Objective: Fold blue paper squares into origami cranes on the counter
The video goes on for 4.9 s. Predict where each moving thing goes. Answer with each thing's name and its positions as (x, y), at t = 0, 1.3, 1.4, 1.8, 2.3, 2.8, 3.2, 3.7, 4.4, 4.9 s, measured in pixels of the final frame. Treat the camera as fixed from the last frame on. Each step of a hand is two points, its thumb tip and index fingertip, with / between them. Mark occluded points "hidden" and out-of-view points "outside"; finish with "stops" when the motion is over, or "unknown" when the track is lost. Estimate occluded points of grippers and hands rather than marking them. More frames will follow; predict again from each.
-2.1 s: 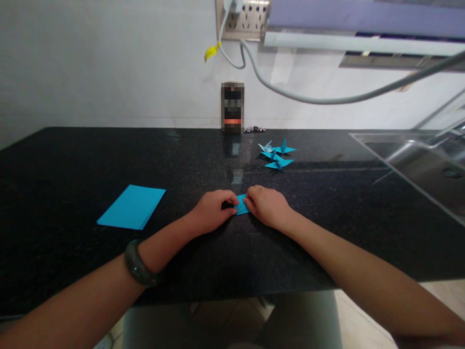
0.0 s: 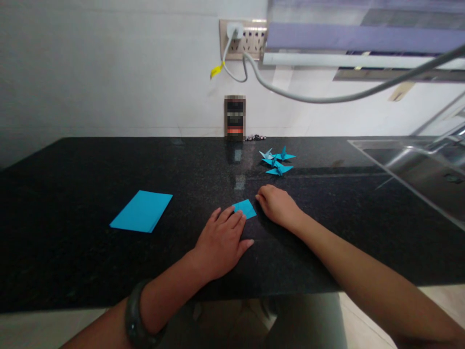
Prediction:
folded blue origami paper: (245, 209) (244, 209) (245, 190) (233, 222) (236, 220) (240, 212) (241, 206) (244, 203) (235, 210) (235, 213)
left hand: (252, 240)/(249, 219) (219, 190)/(215, 179) (218, 179)/(215, 172) (228, 212)/(231, 214) (231, 213)/(229, 209) (237, 210)/(234, 207) (239, 201)/(238, 195) (238, 198)/(240, 197) (236, 198)/(238, 200) (237, 198)/(237, 202)
right hand: (258, 197)/(258, 197) (248, 203)/(253, 202) (251, 195)/(254, 197) (243, 215)/(239, 216) (240, 221)/(245, 212) (241, 203)/(249, 204) (242, 200)/(244, 198) (245, 196)/(248, 198) (250, 213)/(234, 207) (249, 215)/(233, 209)

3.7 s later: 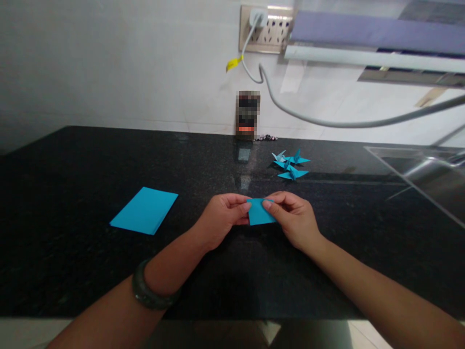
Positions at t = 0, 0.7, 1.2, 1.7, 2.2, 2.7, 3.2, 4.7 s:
folded blue origami paper: (261, 211) (252, 218) (251, 222) (252, 214) (252, 216) (252, 219) (254, 220) (255, 200)
right hand: (264, 203)/(266, 206) (268, 223)/(251, 215) (267, 226)/(250, 218) (254, 216)/(260, 220) (258, 214)/(257, 222) (256, 215)/(259, 225) (258, 214)/(261, 225) (264, 208)/(257, 207)

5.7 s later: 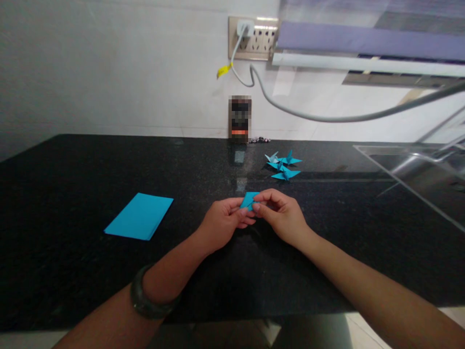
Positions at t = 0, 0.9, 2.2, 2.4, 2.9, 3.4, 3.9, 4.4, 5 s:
folded blue origami paper: (249, 202) (249, 210) (249, 215) (248, 217) (260, 220) (253, 214) (243, 215) (261, 217) (251, 212)
left hand: (252, 209)/(256, 204) (252, 211)/(250, 205) (254, 208)/(248, 218) (252, 211)/(245, 221) (257, 225)/(251, 233) (253, 212)/(252, 219) (247, 201)/(244, 212) (258, 220)/(252, 222) (254, 208)/(249, 209)
right hand: (254, 206)/(254, 203) (247, 217)/(251, 220) (247, 219)/(256, 225) (248, 215)/(253, 220) (256, 202)/(260, 211) (253, 204)/(255, 211) (246, 220)/(252, 226) (259, 199)/(261, 202) (252, 208)/(255, 209)

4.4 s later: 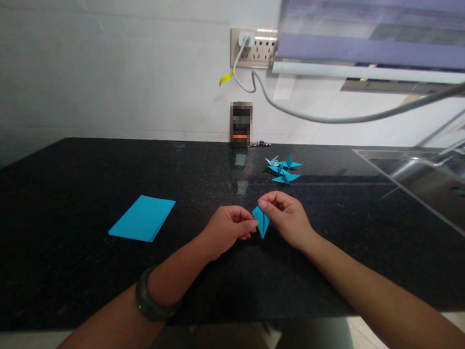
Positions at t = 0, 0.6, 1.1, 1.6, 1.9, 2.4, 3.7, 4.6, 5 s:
folded blue origami paper: (262, 219) (252, 214) (254, 218) (255, 220) (254, 217) (252, 220) (253, 207) (252, 218) (254, 216)
left hand: (259, 223)/(253, 224) (254, 210)/(250, 211) (254, 215)/(250, 209) (255, 210)/(252, 219) (252, 211)/(251, 217) (253, 210)/(250, 217) (246, 198)/(254, 210) (253, 212)/(249, 207) (248, 203)/(254, 210)
right hand: (260, 202)/(261, 205) (253, 211)/(256, 212) (255, 214)/(254, 208) (260, 214)/(258, 218) (254, 211)/(253, 205) (254, 210)/(254, 217) (258, 209)/(259, 211) (254, 213)/(255, 208) (259, 211)/(260, 211)

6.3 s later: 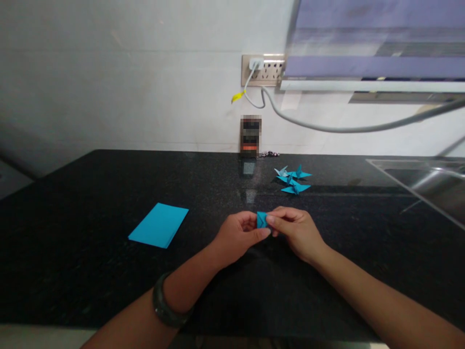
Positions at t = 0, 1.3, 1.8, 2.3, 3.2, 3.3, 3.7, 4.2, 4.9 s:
folded blue origami paper: (262, 220) (260, 217) (260, 215) (256, 211) (251, 206) (251, 205) (252, 205) (254, 203) (254, 208)
left hand: (271, 231)/(269, 226) (264, 223)/(259, 216) (254, 218)/(258, 217) (252, 208)/(253, 211) (249, 208)/(251, 209) (249, 207)/(251, 208) (249, 205)/(253, 206) (254, 209)/(255, 207) (260, 216)/(257, 208)
right hand: (268, 218)/(267, 220) (264, 220)/(262, 228) (267, 215)/(269, 224) (265, 210)/(266, 208) (263, 210)/(254, 197) (263, 210)/(255, 197) (263, 212)/(253, 201) (259, 210)/(255, 198) (259, 208)/(256, 214)

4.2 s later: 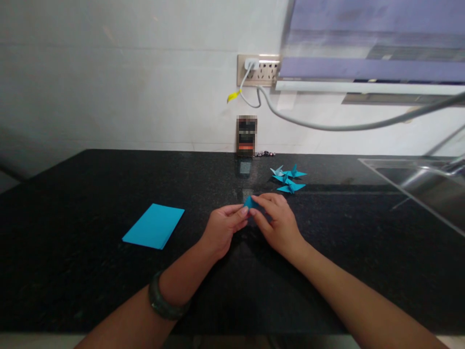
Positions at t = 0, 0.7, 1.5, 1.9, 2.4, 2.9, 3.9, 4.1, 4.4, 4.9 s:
folded blue origami paper: (249, 203) (250, 208) (252, 209) (253, 210) (243, 210) (248, 218) (248, 216) (248, 218) (251, 223) (256, 214)
left hand: (249, 209)/(251, 207) (255, 215)/(252, 208) (255, 215)/(253, 207) (249, 211)/(250, 204) (245, 207)/(246, 202) (251, 214)/(250, 209) (244, 213)/(248, 209) (247, 214)/(249, 211) (254, 219)/(252, 218) (246, 205)/(253, 213)
right hand: (255, 210)/(250, 198) (254, 207)/(252, 213) (257, 211)/(259, 219) (254, 216)/(254, 225) (249, 219)/(253, 226) (249, 220)/(246, 215) (262, 214)/(251, 207) (256, 216)/(249, 214) (252, 216)/(251, 217) (255, 211)/(256, 214)

